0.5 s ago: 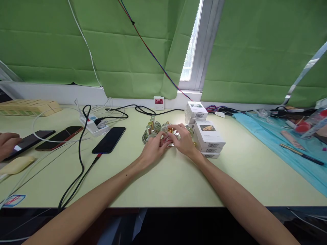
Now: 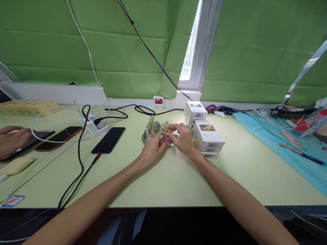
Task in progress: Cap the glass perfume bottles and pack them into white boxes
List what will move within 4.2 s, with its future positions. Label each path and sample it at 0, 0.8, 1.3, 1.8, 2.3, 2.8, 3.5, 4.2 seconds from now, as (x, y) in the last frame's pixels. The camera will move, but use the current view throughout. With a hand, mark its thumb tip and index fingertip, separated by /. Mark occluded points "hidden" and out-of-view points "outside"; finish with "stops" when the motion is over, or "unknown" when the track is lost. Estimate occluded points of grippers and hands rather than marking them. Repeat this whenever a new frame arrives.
pink glass perfume bottle with gold top: (165, 141) (165, 140) (165, 140) (166, 140) (165, 140) (164, 140) (163, 142) (153, 144)
left hand: (169, 141)/(167, 138) (170, 141)/(167, 139) (169, 141)/(167, 139) (169, 141)/(166, 138) (170, 141)/(166, 140) (170, 142)/(167, 135) (176, 163)/(171, 168) (172, 161)/(165, 166)
right hand: (167, 133)/(167, 129) (169, 131)/(168, 131) (170, 131)/(167, 132) (168, 132)/(169, 134) (165, 132)/(169, 134) (168, 130)/(169, 128) (167, 132)/(167, 139) (164, 133)/(162, 140)

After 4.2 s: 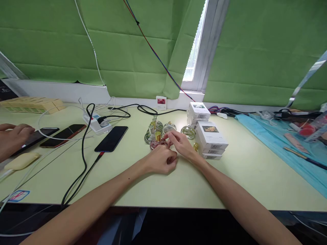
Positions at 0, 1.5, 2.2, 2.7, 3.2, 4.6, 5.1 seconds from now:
pink glass perfume bottle with gold top: (156, 144) (149, 141) stops
left hand: (174, 161)/(168, 166) (171, 151)/(163, 157) (172, 152)/(162, 160) (173, 152)/(162, 161) (175, 154)/(164, 163) (175, 153)/(165, 161) (170, 147)/(171, 145)
right hand: (167, 133)/(165, 140) (163, 139)/(162, 141) (173, 133)/(172, 130) (172, 137)/(172, 122) unknown

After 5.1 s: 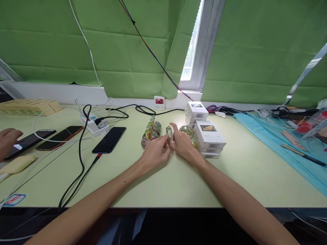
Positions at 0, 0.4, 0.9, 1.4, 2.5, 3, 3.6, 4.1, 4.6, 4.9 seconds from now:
left hand: (168, 147)/(169, 145) (166, 141)/(169, 134) stops
right hand: (169, 140)/(170, 125) (169, 143)/(168, 126) (169, 143)/(166, 128) (178, 134)/(175, 129) (179, 133)/(177, 133) (180, 138)/(178, 137) (175, 147)/(173, 143) (184, 146)/(184, 143) (182, 151)/(180, 145) (177, 150)/(176, 146)

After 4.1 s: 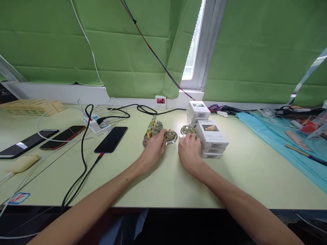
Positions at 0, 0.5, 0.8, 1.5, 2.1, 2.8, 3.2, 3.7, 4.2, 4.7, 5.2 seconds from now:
small gold cap: (195, 145) (194, 144) hidden hidden hidden (183, 140) (183, 141) (183, 141) hidden hidden hidden
left hand: (165, 141)/(169, 134) (166, 141)/(169, 134) (166, 141)/(169, 135) (166, 141)/(169, 135) (165, 141)/(169, 135) (168, 142)/(170, 135) (168, 142)/(170, 136) (171, 141)/(171, 137) (164, 132)/(164, 135) (173, 144)/(170, 141) (170, 145)/(173, 139)
right hand: (186, 146)/(186, 143) (184, 151)/(182, 145) (179, 150)/(177, 145) (189, 142)/(185, 139) (192, 147)/(187, 145) (190, 154)/(186, 156) (188, 157)/(184, 158) (188, 154)/(184, 151) (188, 152)/(183, 151) (183, 140)/(178, 138) (173, 138)/(169, 139)

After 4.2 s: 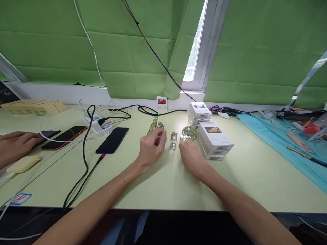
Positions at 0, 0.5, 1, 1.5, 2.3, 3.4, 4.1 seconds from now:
left hand: (166, 134)/(166, 136) (175, 145)/(172, 142) (172, 146)/(174, 140) (173, 146)/(173, 140) (173, 146)/(173, 139) (174, 146)/(174, 132) (173, 146)/(177, 130)
right hand: (190, 153)/(184, 152) (185, 141)/(179, 139) (175, 140)/(170, 140) (177, 131)/(174, 133) (177, 131)/(173, 132) (174, 132)/(173, 133) (174, 136)/(172, 133)

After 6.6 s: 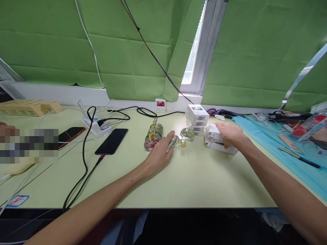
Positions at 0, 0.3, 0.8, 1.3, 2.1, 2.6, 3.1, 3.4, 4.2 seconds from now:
yellowish round glass perfume bottle: (187, 134) (187, 134) (187, 134) (193, 139) (192, 140) (197, 137) stops
right hand: (228, 146)/(216, 128) (218, 145)/(213, 119) (186, 133)/(184, 128) (196, 136)/(195, 135) (187, 126)/(188, 127) (173, 127)/(170, 128) (174, 134)/(171, 135) stops

